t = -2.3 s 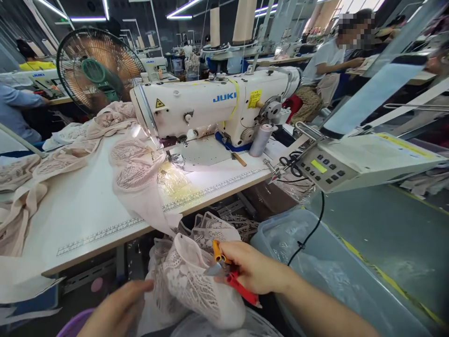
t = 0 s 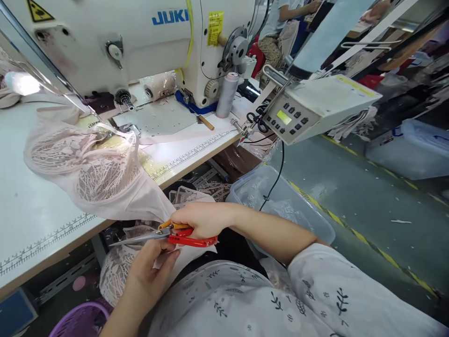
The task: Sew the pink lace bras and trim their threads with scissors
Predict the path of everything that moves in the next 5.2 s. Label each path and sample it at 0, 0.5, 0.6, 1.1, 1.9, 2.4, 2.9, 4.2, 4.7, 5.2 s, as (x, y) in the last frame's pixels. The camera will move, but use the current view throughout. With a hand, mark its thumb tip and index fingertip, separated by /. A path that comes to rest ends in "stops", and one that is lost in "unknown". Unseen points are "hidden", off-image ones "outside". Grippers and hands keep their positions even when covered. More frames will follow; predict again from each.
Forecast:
red and orange handled scissors: (170, 234) (163, 227) (163, 226) (164, 225) (190, 215) (197, 259) (190, 257) (223, 197) (182, 246) (190, 244)
pink lace bra: (144, 267) (160, 267) (161, 266) (165, 262) (156, 259) (151, 259) (150, 260) (167, 254) (164, 264) (154, 270)
left hand: (174, 251)/(174, 250) (169, 247)/(163, 256) (172, 246)/(165, 255) (176, 241)/(167, 251) (165, 240)/(164, 253) (161, 242)/(160, 255) (161, 242)/(160, 255) (154, 260)/(159, 262) (160, 263)/(166, 262) (110, 292)/(123, 271)
right hand: (184, 241)/(187, 231) (177, 240)/(184, 228) (177, 238)/(184, 227) (180, 234)/(185, 227) (180, 234)/(188, 222) (194, 283)/(209, 268) (183, 278)/(205, 267) (214, 206)/(221, 207) (180, 262)/(191, 246) (191, 259)/(199, 244)

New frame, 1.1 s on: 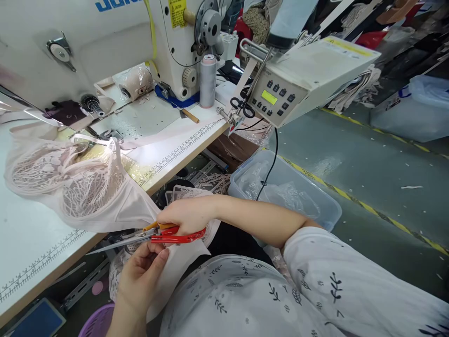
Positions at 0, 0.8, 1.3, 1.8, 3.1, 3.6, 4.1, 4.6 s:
red and orange handled scissors: (153, 234) (179, 219) (194, 260) (187, 260) (214, 195) (175, 251) (184, 248) (212, 242)
pink lace bra: (158, 271) (152, 268) (146, 268) (146, 269) (163, 261) (159, 272) (150, 279) (159, 273)
left hand: (168, 248)/(163, 257) (159, 247)/(160, 259) (155, 250)/(157, 261) (155, 250)/(157, 262) (149, 268)/(156, 269) (154, 271)/(163, 268) (108, 308)/(120, 283) (135, 271)/(121, 248)
right hand: (172, 240)/(175, 233) (170, 241)/(178, 226) (192, 286)/(207, 268) (181, 282)/(203, 268) (206, 205)/(213, 205) (175, 268)/(184, 250) (187, 263)/(193, 247) (204, 251)/(212, 244)

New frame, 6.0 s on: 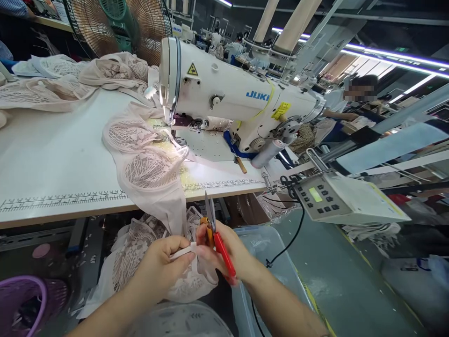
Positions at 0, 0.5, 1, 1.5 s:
red and orange handled scissors: (215, 238) (217, 267) (217, 271) (214, 272)
right hand: (196, 256)/(202, 242) (209, 297)/(227, 272) (206, 298)/(225, 275) (207, 304)/(223, 279)

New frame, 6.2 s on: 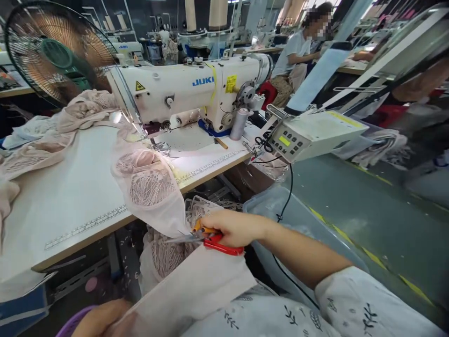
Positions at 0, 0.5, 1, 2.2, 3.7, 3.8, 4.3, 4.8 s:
red and orange handled scissors: (203, 237) (184, 231) (185, 220) (218, 244) (201, 233) (195, 234) (236, 209) (218, 225)
pink lace bra: (179, 286) (180, 255) (189, 244) (184, 256) (182, 260) (182, 261) (192, 238) (195, 241)
right hand: (211, 245)/(216, 237) (195, 237)/(198, 229) (195, 230)/(198, 220) (221, 255)/(227, 243) (198, 246)/(210, 234) (195, 248)/(206, 236) (224, 216)/(232, 215) (210, 228)/(220, 227)

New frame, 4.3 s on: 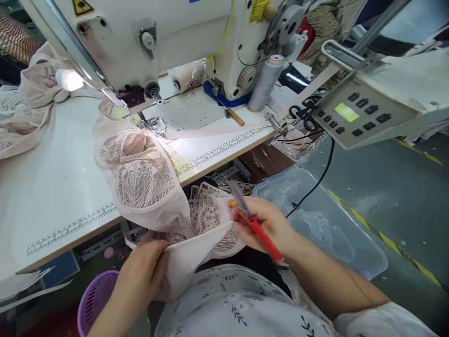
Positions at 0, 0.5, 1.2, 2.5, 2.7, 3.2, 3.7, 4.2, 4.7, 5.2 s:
red and orange handled scissors: (250, 221) (224, 236) (210, 252) (220, 258) (222, 251) (185, 256) (205, 242) (202, 233) (193, 222) (226, 233)
pink lace bra: (189, 253) (194, 253) (179, 263) (172, 271) (172, 274) (154, 293) (173, 280) (182, 273) (179, 274) (181, 264)
left hand: (169, 253)/(171, 251) (184, 251)/(188, 257) (149, 275)/(158, 255) unknown
right hand: (233, 229)/(244, 229) (213, 240)/(227, 239) (218, 260)/(225, 253) (225, 256)/(232, 256) (226, 249)/(234, 251) (164, 277)/(184, 257) (186, 256)/(192, 250) (180, 252)/(189, 239) (171, 252)/(182, 230) (224, 258)/(230, 232)

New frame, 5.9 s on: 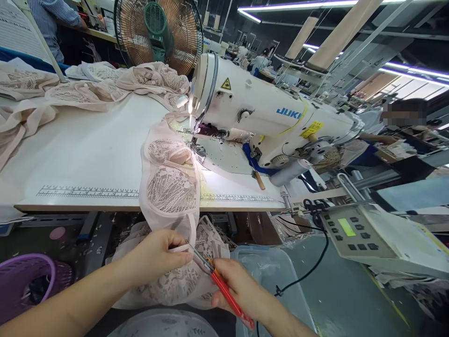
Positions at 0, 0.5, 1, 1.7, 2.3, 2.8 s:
red and orange handled scissors: (215, 276) (216, 281) (215, 284) (221, 273) (203, 266) (199, 258)
pink lace bra: (175, 283) (177, 285) (178, 287) (187, 279) (177, 279) (166, 279)
left hand: (192, 258)/(177, 263) (194, 257)/(181, 271) (194, 258)/(183, 269) (191, 262)/(180, 280) (179, 260)/(176, 263) (163, 257)/(160, 262)
right hand: (208, 305)/(224, 283) (210, 311)/(224, 289) (202, 302)/(222, 293) (208, 287)/(226, 280) (205, 273)/(218, 271) (197, 271)/(209, 269)

